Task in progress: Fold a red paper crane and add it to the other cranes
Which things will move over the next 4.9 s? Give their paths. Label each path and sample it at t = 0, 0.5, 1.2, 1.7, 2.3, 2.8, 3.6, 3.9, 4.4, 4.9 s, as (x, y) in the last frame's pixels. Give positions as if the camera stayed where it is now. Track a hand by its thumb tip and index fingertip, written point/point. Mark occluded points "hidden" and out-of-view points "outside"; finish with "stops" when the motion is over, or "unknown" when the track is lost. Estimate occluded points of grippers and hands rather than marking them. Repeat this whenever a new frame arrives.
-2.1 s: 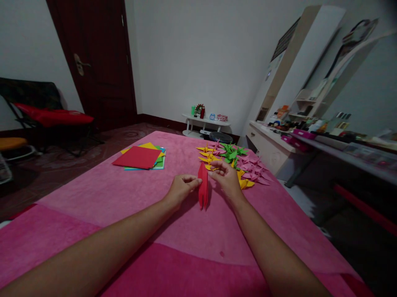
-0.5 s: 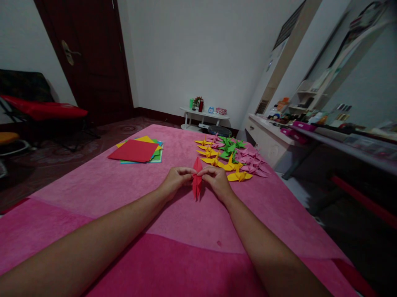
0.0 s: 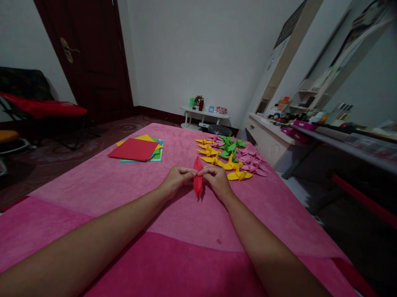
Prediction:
partly folded red paper crane: (198, 177) (196, 174) (193, 172) (194, 172) (196, 174) (197, 173) (199, 168) (196, 169) (195, 177) (196, 179)
left hand: (198, 174)/(200, 174) (199, 174)/(197, 171) (196, 171)/(194, 169) (196, 172)/(193, 169) (197, 174)/(192, 166) (200, 172)/(196, 175) (195, 164)/(198, 165) (197, 166)/(195, 165) (196, 172)/(196, 171) (195, 174)/(199, 172)
right hand: (205, 175)/(198, 175) (204, 174)/(201, 171) (197, 177)/(199, 181) (196, 176)/(199, 177) (199, 173)/(202, 177) (201, 172)/(203, 177) (199, 164)/(203, 169) (197, 167)/(197, 167) (199, 174)/(198, 170) (199, 172)/(200, 171)

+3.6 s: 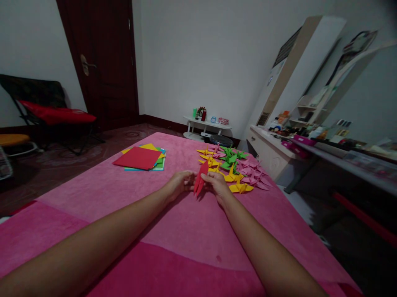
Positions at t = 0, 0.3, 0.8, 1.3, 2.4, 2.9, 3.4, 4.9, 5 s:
partly folded red paper crane: (200, 179) (197, 180) (196, 189) (197, 190) (195, 190) (195, 191) (194, 188) stops
left hand: (197, 175)/(199, 177) (199, 178)/(197, 176) (197, 183)/(197, 182) (196, 185)/(201, 183) (196, 183)/(198, 181) (197, 183)/(197, 185) (197, 183)/(195, 176) stops
right hand: (200, 175)/(204, 180) (198, 178)/(198, 178) (200, 185)/(199, 182) (201, 183)/(201, 183) (199, 185)/(199, 183) (200, 187)/(199, 184) (200, 183)/(201, 179) stops

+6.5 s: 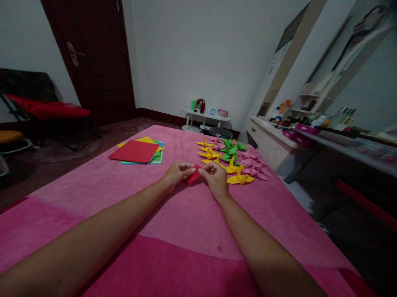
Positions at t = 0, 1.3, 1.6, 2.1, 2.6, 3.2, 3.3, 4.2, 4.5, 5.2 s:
left hand: (197, 170)/(196, 170) (195, 166)/(198, 171) (198, 168)/(199, 163) (199, 168)/(198, 162) (198, 171)/(199, 167) (198, 173)/(196, 172) (197, 174)/(196, 172) (197, 169)/(190, 162) (197, 169)/(195, 161) (198, 169)/(199, 168)
right hand: (201, 169)/(204, 171) (201, 170)/(197, 167) (200, 171)/(197, 168) (202, 170)/(202, 162) (202, 172)/(200, 166) (203, 173)/(198, 171) (203, 173)/(196, 173) (204, 170)/(202, 163) (200, 169)/(200, 167) (201, 170)/(200, 171)

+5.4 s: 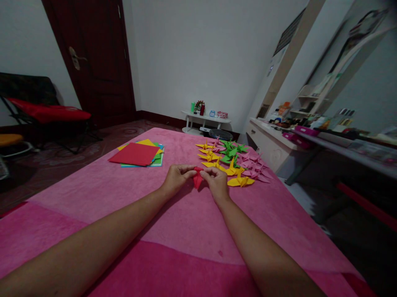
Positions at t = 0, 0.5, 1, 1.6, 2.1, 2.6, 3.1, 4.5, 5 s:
partly folded red paper crane: (197, 178) (199, 178) (200, 180) (198, 179) (198, 179) (195, 181) (191, 185) (192, 168) (192, 175)
left hand: (198, 173)/(199, 169) (197, 172)/(200, 169) (197, 172)/(199, 166) (197, 172)/(198, 168) (197, 170)/(198, 169) (197, 173)/(196, 172) (196, 171)/(190, 180) (199, 170)/(195, 177) (193, 165)/(189, 172)
right hand: (202, 172)/(202, 173) (203, 171)/(203, 173) (203, 172)/(204, 174) (202, 172)/(203, 175) (203, 172)/(202, 175) (200, 173)/(200, 177) (196, 176)/(199, 185) (197, 175)/(196, 182) (195, 178)/(194, 186)

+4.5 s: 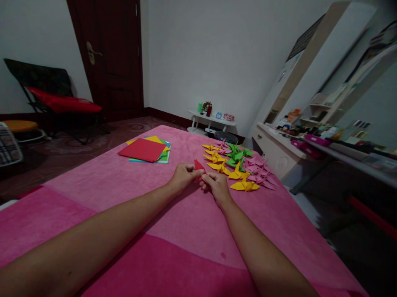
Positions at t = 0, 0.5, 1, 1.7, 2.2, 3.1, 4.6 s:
partly folded red paper crane: (199, 167) (198, 175) (193, 173) (197, 178) (201, 182) (208, 174) (206, 174)
left hand: (206, 171)/(201, 177) (200, 165)/(195, 172) (191, 158)/(189, 170) (203, 175)/(205, 175) (205, 171)/(203, 175) (208, 176)/(206, 168) (209, 180)/(209, 172)
right hand: (203, 175)/(201, 182) (201, 178)/(200, 186) (198, 175)/(197, 184) (207, 172)/(209, 183) (206, 171)/(206, 179) (216, 167)/(213, 178) (210, 172)/(211, 172)

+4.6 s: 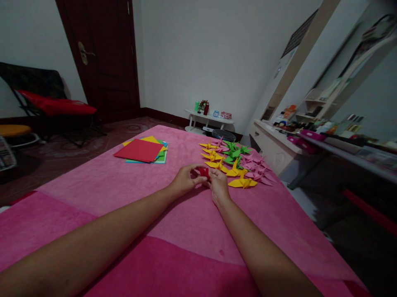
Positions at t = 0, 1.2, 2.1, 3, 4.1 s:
left hand: (207, 179)/(207, 170) (201, 172)/(204, 170) (202, 173)/(204, 173) (197, 168)/(200, 169) (200, 169)/(198, 171)

